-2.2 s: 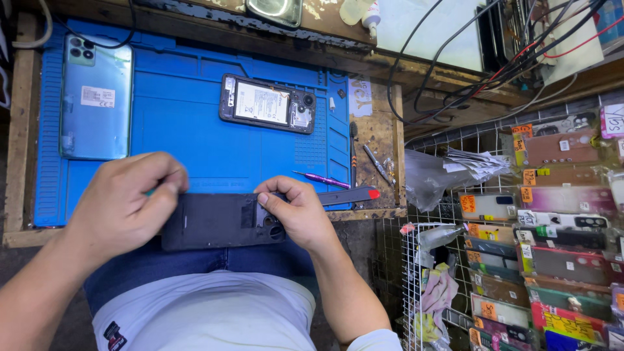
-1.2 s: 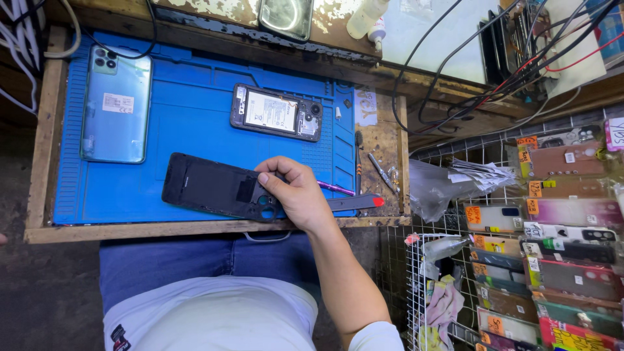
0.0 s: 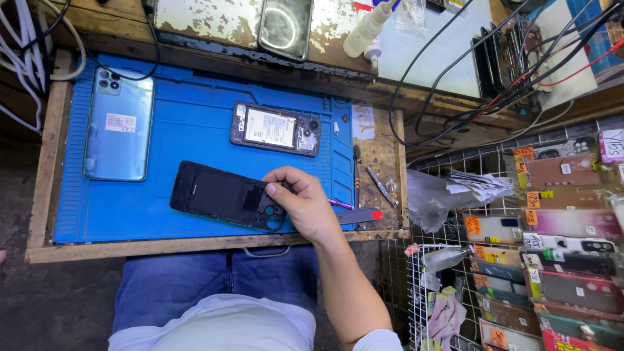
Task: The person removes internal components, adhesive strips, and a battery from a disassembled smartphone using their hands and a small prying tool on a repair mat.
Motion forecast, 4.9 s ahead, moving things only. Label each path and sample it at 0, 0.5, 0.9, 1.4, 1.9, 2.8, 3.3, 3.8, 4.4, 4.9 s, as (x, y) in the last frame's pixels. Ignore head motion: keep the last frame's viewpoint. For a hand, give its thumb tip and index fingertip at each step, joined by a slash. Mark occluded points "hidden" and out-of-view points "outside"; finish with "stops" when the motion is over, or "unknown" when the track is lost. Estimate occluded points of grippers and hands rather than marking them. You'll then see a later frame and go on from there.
dark gray phone back cover: (229, 197) (221, 209) (219, 221) (178, 84) (208, 17) (178, 9) stops
opened smartphone with exposed battery: (275, 129) (275, 129) (275, 129) (275, 129) (275, 129) (258, 145) (248, 160) (242, 157) (237, 153) (237, 153)
silver metal tweezers: (380, 186) (380, 186) (380, 186) (380, 186) (380, 186) (380, 186) (382, 156) (301, 133) (291, 128) (290, 127)
right hand: (268, 188)/(263, 185) (259, 192)/(254, 190) (275, 192)/(270, 191) (308, 194)/(308, 192) (302, 198)/(305, 193) (391, 194)/(395, 181) (381, 148)/(389, 131) (278, 102)/(297, 73) (258, 88)/(267, 59) (256, 87)/(264, 60)

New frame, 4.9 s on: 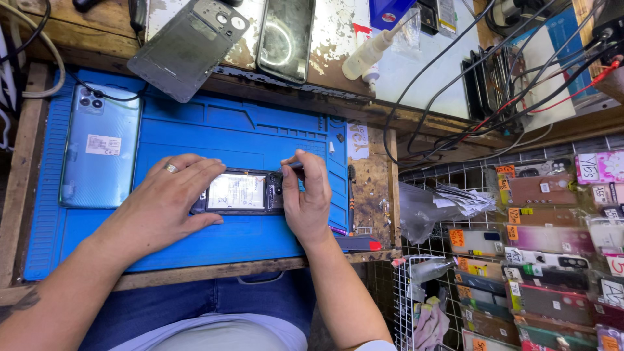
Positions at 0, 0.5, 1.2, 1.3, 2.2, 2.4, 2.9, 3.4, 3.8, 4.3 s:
opened smartphone with exposed battery: (240, 191) (236, 189) (234, 189) (235, 188) (235, 188) (235, 190) (246, 201) (243, 208) (242, 211) (233, 205)
silver metal tweezers: (296, 168) (288, 165) (291, 162) (286, 157) (287, 161) (294, 163) hidden hidden hidden hidden
purple precision screwdriver: (337, 230) (337, 230) (337, 230) (337, 230) (337, 230) (337, 230) (319, 229) (308, 237) (363, 194) (357, 205)
gray utility knife with red end: (351, 244) (351, 244) (351, 244) (351, 244) (351, 244) (351, 244) (351, 244) (351, 244) (351, 244) (325, 253)
left hand: (218, 222)/(222, 169) (213, 218)/(216, 166) (209, 218)/(212, 161) (209, 217)/(210, 161) (211, 219)/(213, 162) (213, 224)/(212, 165) (235, 234)/(241, 183) (227, 243)/(235, 193) (227, 247)/(234, 196) (215, 239)/(223, 189)
right hand: (284, 168)/(297, 149) (276, 165)/(282, 148) (281, 163)/(288, 141) (281, 162)/(288, 140) (280, 166)/(289, 140) (291, 168)/(301, 142) (340, 238)/(337, 215) (324, 250)/(316, 238) (368, 207)/(372, 195) (344, 247)/(344, 227)

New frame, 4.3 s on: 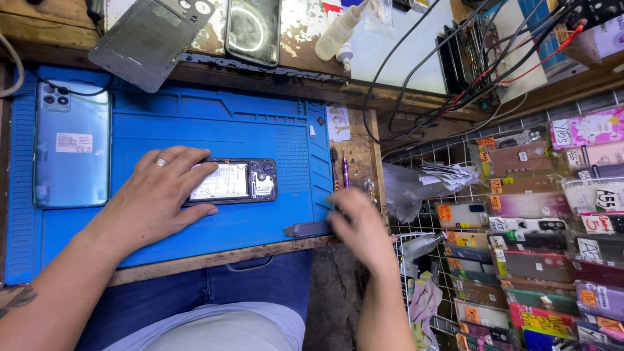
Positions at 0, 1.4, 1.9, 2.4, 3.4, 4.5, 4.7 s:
opened smartphone with exposed battery: (227, 181) (223, 180) (224, 175) (219, 174) (206, 187) (197, 162) (196, 162)
silver metal tweezers: hidden hidden hidden hidden (347, 165) (244, 139) (244, 137)
gray utility knife with red end: (320, 228) (342, 155) stops
left hand: (213, 212)/(216, 164) (208, 211)/(212, 162) (208, 206)/(212, 157) (200, 205)/(205, 156) (186, 221)/(188, 170) (177, 189)/(177, 139) (176, 190)/(175, 139)
right hand: (336, 212)/(334, 194) (343, 174)/(346, 165) (341, 162)/(344, 154) (335, 160)/(336, 152) (335, 183)/(342, 169) (244, 141)/(256, 122) (243, 141)/(255, 123)

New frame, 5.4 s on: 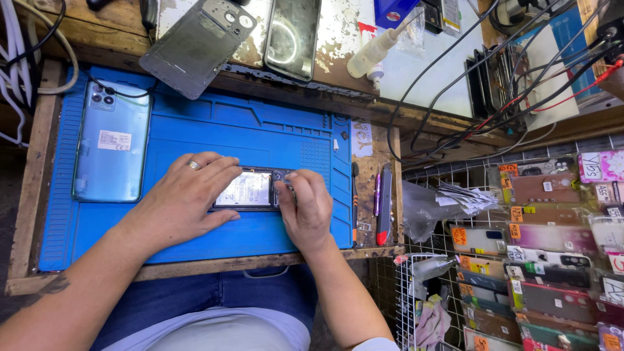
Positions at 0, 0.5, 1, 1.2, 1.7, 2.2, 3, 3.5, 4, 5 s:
dark gray phone back cover: (198, 46) (198, 46) (215, 28) (211, 26) stops
opened smartphone with exposed battery: (248, 189) (257, 198) (257, 198) (257, 198) (256, 197) (256, 191) (250, 185) stops
silver metal tweezers: (291, 184) (303, 184) (313, 194) (318, 189) (312, 187) (324, 177) (308, 179) (298, 186) (305, 189) (311, 192)
left hand: (233, 218)/(239, 170) (226, 162)/(216, 132) (203, 49)/(212, 69) (215, 77)/(221, 91) (257, 209)/(259, 179) (256, 201)/(258, 176) (243, 213)/(253, 161) (242, 211)/(253, 159) (243, 214)/(254, 160) (241, 216)/(252, 161)
right hand: (280, 183)/(293, 172) (302, 185)/(311, 167) (309, 193)/(322, 174) (308, 191)/(324, 172) (307, 188)/(319, 167) (314, 182)/(340, 157) (298, 183)/(319, 162) (289, 187)/(300, 169) (296, 191)/(306, 170) (297, 196)/(322, 174)

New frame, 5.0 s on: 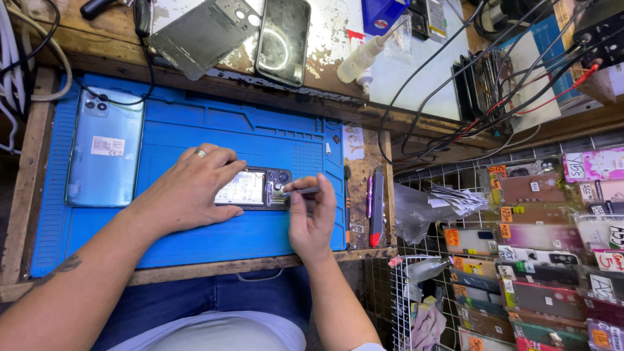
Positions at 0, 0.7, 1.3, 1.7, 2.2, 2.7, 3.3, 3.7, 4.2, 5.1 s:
silver metal tweezers: (303, 191) (292, 201) (287, 201) (284, 198) (300, 200) (310, 206) (303, 207) (299, 201) (315, 200) (328, 200)
left hand: (237, 216)/(247, 163) (241, 212)/(251, 160) (238, 217)/(248, 165) (238, 216)/(249, 164) (238, 216)/(248, 163) (238, 216)/(248, 164) (235, 220)/(245, 167) (233, 219)/(244, 165) (234, 219)/(244, 166) (252, 203)/(256, 180)
right hand: (290, 196)/(313, 174) (284, 201)/(296, 185) (282, 204)/(286, 186) (282, 202)/(286, 183) (293, 205)/(310, 184) (303, 209)/(323, 192) (293, 212)/(304, 192) (299, 204)/(306, 185) (310, 206)/(328, 184) (314, 199)/(326, 178)

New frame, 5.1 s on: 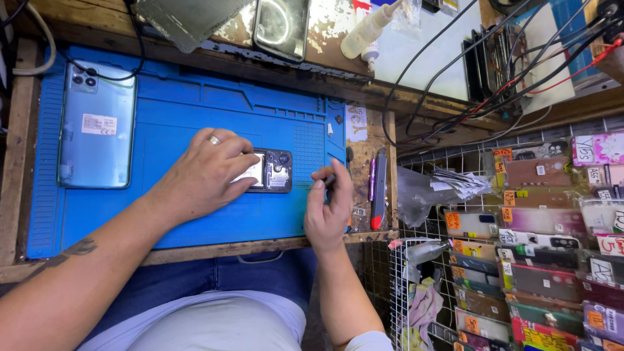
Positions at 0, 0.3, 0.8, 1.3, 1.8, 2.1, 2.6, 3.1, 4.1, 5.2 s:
opened smartphone with exposed battery: (244, 170) (244, 170) (239, 179) (237, 171) (246, 181) (258, 178) (258, 178) (258, 178) (258, 171) (248, 176)
silver metal tweezers: (328, 181) (287, 174) (276, 146) (314, 175) (323, 180) (335, 177) (332, 176) (338, 175) (325, 169) (316, 169)
left hand: (252, 184)/(256, 160) (227, 159)/(224, 136) (221, 171)/(218, 150) (222, 208)/(235, 149) (256, 165)/(263, 157) (292, 154)/(293, 153) (294, 149)/(287, 149) (275, 107)/(262, 108) (249, 204)/(263, 150) (239, 209)/(252, 154)
right hand: (314, 181)/(326, 160) (289, 183)/(290, 162) (278, 147)/(277, 123) (316, 169)/(320, 146) (329, 172)/(338, 155) (339, 171)/(350, 154) (339, 169)/(349, 151) (343, 170)/(354, 153) (327, 171)/(339, 160) (305, 167)/(316, 153)

